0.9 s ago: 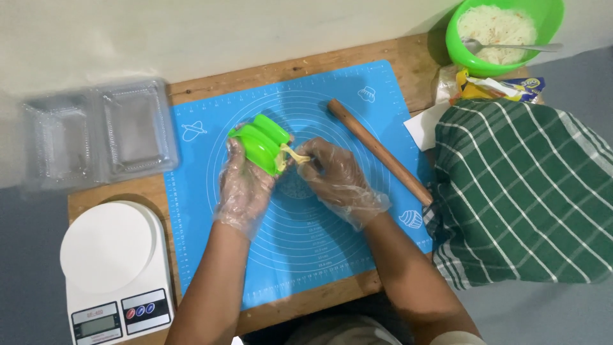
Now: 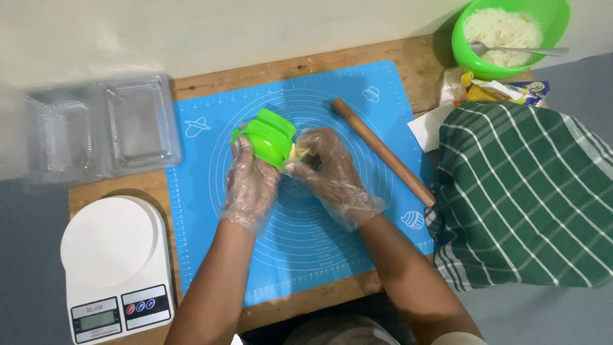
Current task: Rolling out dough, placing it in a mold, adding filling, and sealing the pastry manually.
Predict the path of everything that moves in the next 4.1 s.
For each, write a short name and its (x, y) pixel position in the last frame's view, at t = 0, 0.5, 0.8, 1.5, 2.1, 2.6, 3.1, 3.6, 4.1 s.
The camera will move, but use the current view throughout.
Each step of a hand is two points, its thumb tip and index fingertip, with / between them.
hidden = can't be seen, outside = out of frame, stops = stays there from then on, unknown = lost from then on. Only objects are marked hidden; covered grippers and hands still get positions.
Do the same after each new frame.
green plastic pastry mold: (266, 139) (265, 139) (264, 138) (266, 139) (283, 153) (286, 160) (302, 169) (291, 158) (299, 164)
scrap of pale dough: (300, 152) (298, 151) (296, 153) (319, 144) (322, 148) hidden hidden hidden hidden
left hand: (238, 134)/(252, 126) (239, 132)/(257, 123) (237, 131)/(257, 124) (240, 133)/(253, 125) (263, 137)/(257, 122) (274, 139)/(271, 126) (297, 151)/(284, 132) (309, 160)/(275, 117) (307, 163)/(276, 131)
right hand: (286, 162)/(300, 143) (291, 156)/(295, 148) (290, 155)/(293, 151) (310, 144)/(308, 136) (305, 154)/(303, 135) (310, 157)/(303, 148) (325, 153)/(315, 146) (305, 161)/(299, 157) (365, 165)/(361, 139)

